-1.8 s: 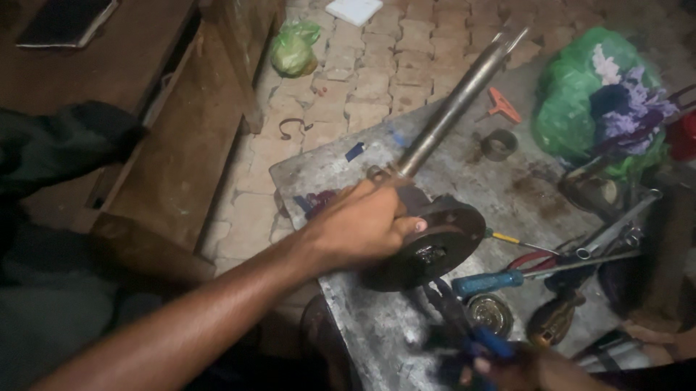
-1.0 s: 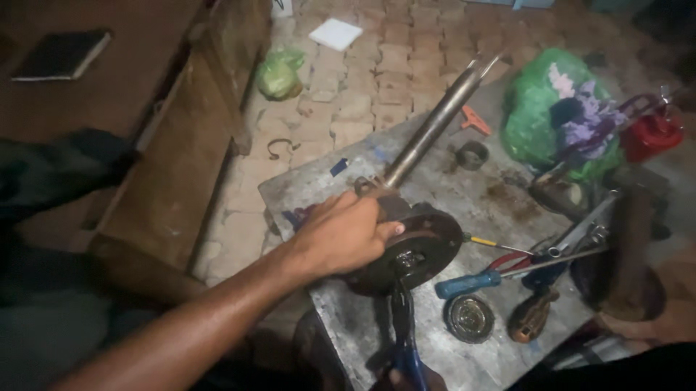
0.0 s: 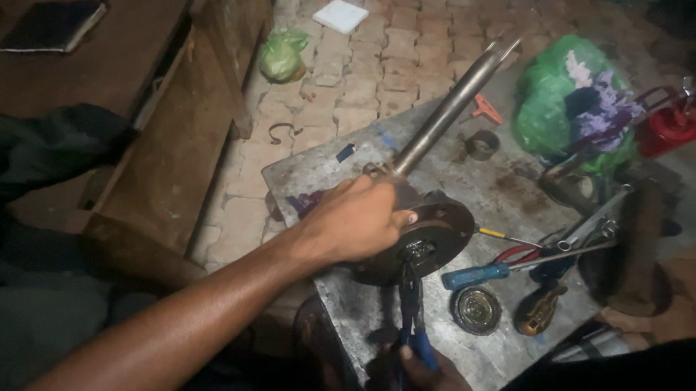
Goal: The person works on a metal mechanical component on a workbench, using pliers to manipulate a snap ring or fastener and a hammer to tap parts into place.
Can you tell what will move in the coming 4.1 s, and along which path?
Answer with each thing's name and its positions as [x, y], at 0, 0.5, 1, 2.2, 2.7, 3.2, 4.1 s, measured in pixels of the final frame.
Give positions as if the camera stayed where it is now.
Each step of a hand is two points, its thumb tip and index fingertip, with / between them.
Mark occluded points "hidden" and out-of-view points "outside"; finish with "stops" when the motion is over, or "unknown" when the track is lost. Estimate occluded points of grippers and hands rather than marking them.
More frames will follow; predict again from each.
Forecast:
blue-handled pliers: [412, 317] [410, 317] [455, 323] [470, 332] [434, 322] [428, 317] [427, 343]
right hand: [405, 347]/[393, 346] [398, 348]/[386, 340] [478, 351]/[473, 341] [504, 346]/[482, 351] [444, 358]/[437, 348] [427, 360]/[422, 348] [428, 370]/[422, 340]

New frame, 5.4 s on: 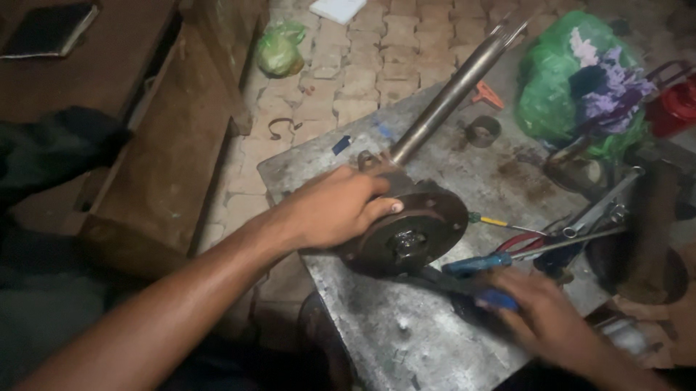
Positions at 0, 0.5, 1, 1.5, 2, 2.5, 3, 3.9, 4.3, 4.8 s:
blue-handled pliers: [465, 290] [447, 268] [492, 282] [451, 275] [462, 284] [486, 294] [454, 279] [457, 313] [456, 314] [447, 271]
right hand: [491, 307]/[480, 276] [484, 285]/[476, 267] [493, 292]/[485, 278] [490, 294]/[495, 275] [495, 305]/[490, 280] [491, 300]/[488, 277] [489, 292]/[484, 262] [475, 311]/[475, 278] [479, 308]/[480, 279] [479, 298]/[482, 273]

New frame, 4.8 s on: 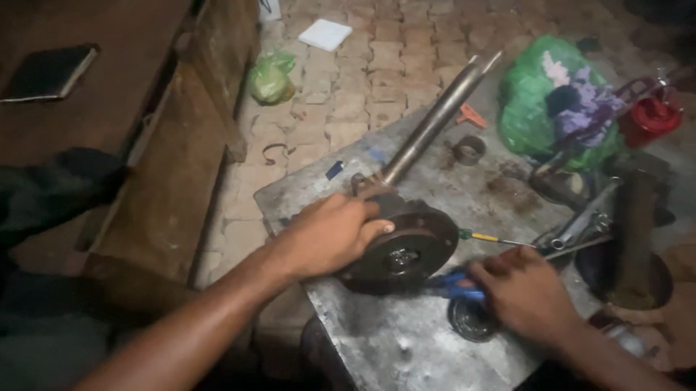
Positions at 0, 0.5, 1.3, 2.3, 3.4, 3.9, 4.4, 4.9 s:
blue-handled pliers: [444, 287] [434, 302] [431, 298] [446, 306] [390, 330] [382, 329] [353, 322] [431, 368]
right hand: [476, 311]/[478, 287] [461, 304]/[467, 283] [466, 322]/[469, 296] [476, 326]/[468, 295] [373, 373]/[369, 347] [343, 379]/[339, 353] [295, 374]/[292, 349] [479, 373]/[459, 351]

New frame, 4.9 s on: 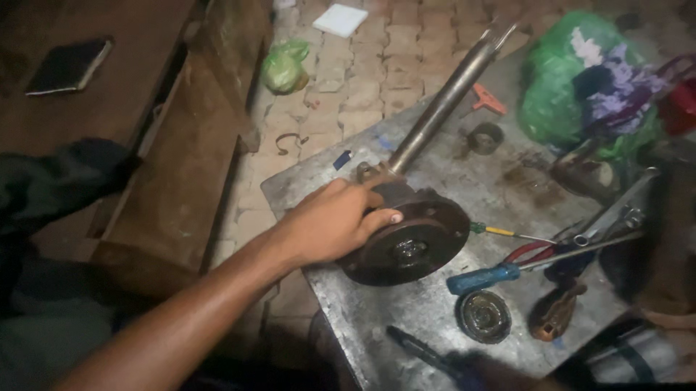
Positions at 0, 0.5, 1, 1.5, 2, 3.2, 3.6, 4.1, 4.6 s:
blue-handled pliers: [444, 364] [483, 315] [464, 313] [452, 283] [472, 320] [449, 314] [488, 298] [467, 330] [463, 332]
right hand: [495, 373]/[474, 348] [513, 335]/[499, 304] [500, 318]/[494, 292] [504, 312]/[490, 270] [487, 305]/[477, 276] [471, 341]/[478, 312] [515, 330]/[529, 283] [477, 356]/[477, 328] [466, 345]/[467, 312]

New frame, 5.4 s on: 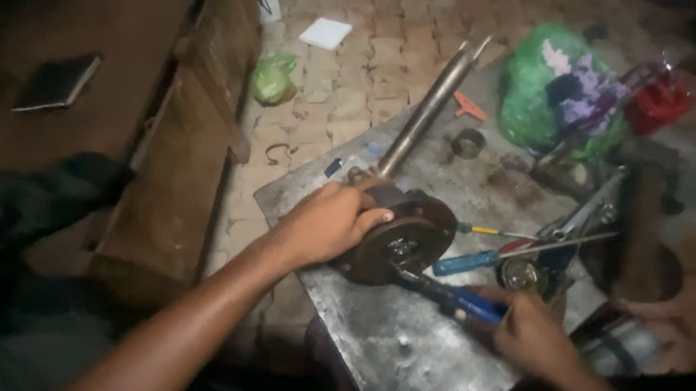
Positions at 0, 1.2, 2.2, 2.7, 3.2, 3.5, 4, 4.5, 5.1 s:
blue-handled pliers: [448, 296] [423, 316] [411, 323] [419, 321] [381, 312] [355, 306] [400, 354] [454, 336] [451, 343]
metal wheel hub with shaft: [388, 205] [391, 207] [393, 208] [393, 209] [394, 210] [391, 209] [389, 206] [404, 205] [397, 208]
left hand: [389, 217]/[376, 217] [386, 219]/[375, 220] [390, 217]/[378, 221] [392, 217]/[381, 220] [392, 219]/[387, 209] [385, 218]/[374, 218] [386, 220]/[375, 217] [399, 274]/[396, 161] [413, 228]/[381, 146]
right hand: [464, 330]/[469, 306] [440, 361]/[417, 353] [427, 355]/[399, 351] [445, 344]/[416, 344] unknown

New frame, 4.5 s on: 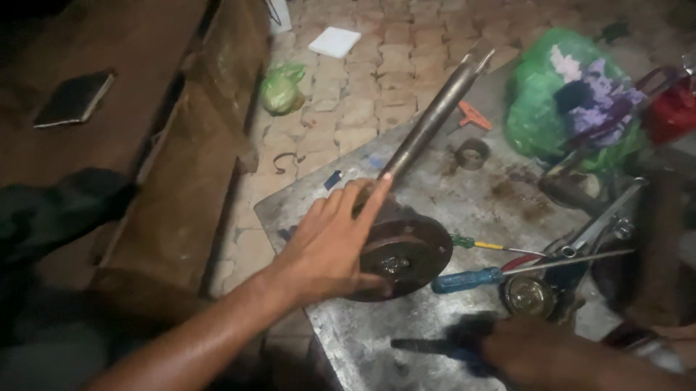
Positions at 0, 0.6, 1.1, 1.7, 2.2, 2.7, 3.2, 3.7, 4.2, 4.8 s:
blue-handled pliers: [451, 350] [447, 358] [444, 339] [439, 357] [436, 320] [429, 366] [441, 354] [429, 322] [435, 368] [429, 341]
metal wheel hub with shaft: [389, 218] [383, 220] [382, 220] [380, 220] [380, 217] [383, 220] [382, 222] [375, 217] stops
left hand: [385, 289]/[381, 172] [400, 241]/[366, 157] [383, 229]/[381, 216] [383, 227]/[381, 214] stops
right hand: [505, 364]/[503, 358] [493, 384]/[470, 362] [461, 360]/[433, 325] [457, 373]/[424, 330] [455, 359]/[448, 319] [459, 377]/[426, 331] [451, 375]/[431, 334] [464, 364]/[445, 319] [460, 377]/[430, 337] [446, 378]/[439, 347]

